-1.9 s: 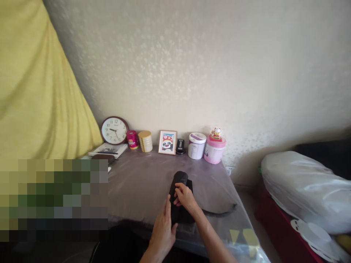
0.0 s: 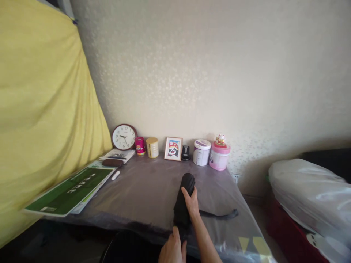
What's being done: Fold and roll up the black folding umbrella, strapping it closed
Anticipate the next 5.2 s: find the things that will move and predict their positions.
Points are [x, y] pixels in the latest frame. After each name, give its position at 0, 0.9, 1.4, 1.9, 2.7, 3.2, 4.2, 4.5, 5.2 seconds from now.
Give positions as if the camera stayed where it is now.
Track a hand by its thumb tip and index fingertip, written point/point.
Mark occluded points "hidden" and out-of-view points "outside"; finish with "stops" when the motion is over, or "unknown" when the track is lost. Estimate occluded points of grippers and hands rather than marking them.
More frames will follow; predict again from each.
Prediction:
black folding umbrella: [184, 205] [196, 188] [196, 190] [195, 195] [194, 199] [193, 198] [190, 201] [190, 200] [189, 203]
left hand: [183, 241]/[177, 228] [195, 222]/[187, 203] [192, 230]/[186, 201] [195, 227]/[188, 203] [189, 233]/[184, 201] [189, 234]/[182, 202] [191, 212]/[185, 202] [186, 220]/[178, 195] [184, 219]/[182, 203]

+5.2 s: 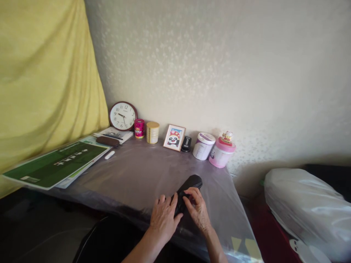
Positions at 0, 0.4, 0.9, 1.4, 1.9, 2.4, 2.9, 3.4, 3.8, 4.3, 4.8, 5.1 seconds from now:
left hand: [178, 212]/[178, 195] [177, 212]/[178, 190] [177, 215]/[184, 195] [176, 220]/[184, 196] [177, 220]/[185, 196] [176, 221]/[184, 197] [175, 219]/[184, 199] stops
right hand: [186, 197]/[184, 193] [191, 197]/[191, 196] [195, 202]/[195, 199] [194, 202]/[193, 198] [195, 203]/[193, 198] [195, 203]/[193, 200] [197, 205]/[194, 203] [188, 194]/[186, 194] [184, 192]/[183, 192] stops

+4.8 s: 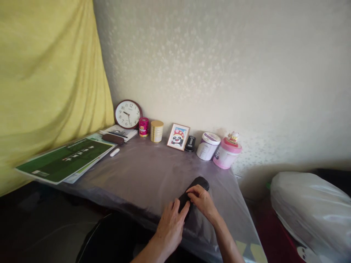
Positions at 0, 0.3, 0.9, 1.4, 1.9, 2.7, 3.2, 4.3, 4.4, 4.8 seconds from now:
left hand: [177, 221]/[188, 202] [178, 222]/[189, 202] [179, 221]/[186, 199] [179, 222]/[184, 199] [166, 233]/[176, 204] [166, 233]/[180, 205] [165, 221]/[180, 205] [166, 229]/[179, 203] [167, 228]/[179, 202] [170, 215]/[168, 197]
right hand: [190, 193]/[186, 194] [190, 194]/[188, 191] [190, 192]/[188, 192] [199, 190]/[197, 191] [204, 209]/[201, 209] [200, 198]/[197, 194] [187, 195]/[184, 187] [199, 200]/[196, 194] [208, 202]/[204, 197] [215, 207]/[211, 205]

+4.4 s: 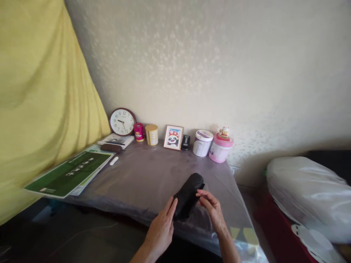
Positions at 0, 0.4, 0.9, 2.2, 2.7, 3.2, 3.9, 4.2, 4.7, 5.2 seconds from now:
black folding umbrella: [186, 198] [181, 197] [178, 192] [172, 180] [178, 188] [173, 184] [186, 195] [184, 196] [188, 197] [188, 197]
left hand: [168, 224]/[177, 200] [170, 212]/[167, 197] [154, 215]/[165, 189] [158, 206]/[156, 206] [160, 213]/[159, 213] [167, 214]/[165, 211] [163, 219]/[167, 194] [168, 219]/[168, 193] [172, 219]/[171, 194] [177, 220]/[170, 195]
right hand: [201, 197]/[199, 193] [210, 201]/[207, 199] [209, 202]/[206, 200] [210, 197]/[206, 195] unknown

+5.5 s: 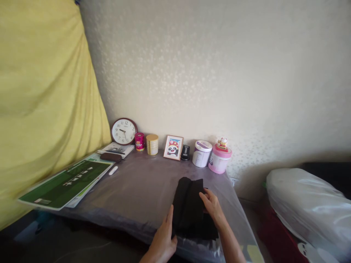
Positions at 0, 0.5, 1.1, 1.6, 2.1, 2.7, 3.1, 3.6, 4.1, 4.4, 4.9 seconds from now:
left hand: [172, 237]/[171, 205] [172, 246]/[176, 211] [175, 238]/[175, 219] [173, 245]/[180, 213] [173, 242]/[180, 211] [172, 245]/[180, 211] [172, 245]/[180, 210] [173, 247]/[179, 211] [173, 243]/[177, 217] [172, 240]/[174, 213] [183, 229]/[181, 214]
right hand: [199, 192]/[199, 189] [186, 184]/[185, 181] [176, 190]/[176, 188] [175, 202]/[170, 204] [182, 185]/[178, 187] [214, 199]/[213, 198] [207, 209]/[207, 206] [183, 194]/[183, 192] [179, 196]/[181, 193] [177, 197]/[177, 194] [174, 198]/[170, 204]

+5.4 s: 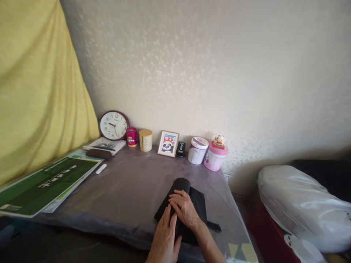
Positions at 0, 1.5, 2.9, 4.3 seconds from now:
left hand: [174, 235]/[176, 213] [167, 243]/[173, 209] [168, 244]/[172, 213] [173, 234]/[173, 207]
right hand: [172, 202]/[167, 202] [205, 198]/[203, 203] [179, 183]/[180, 181] [179, 182]/[175, 180]

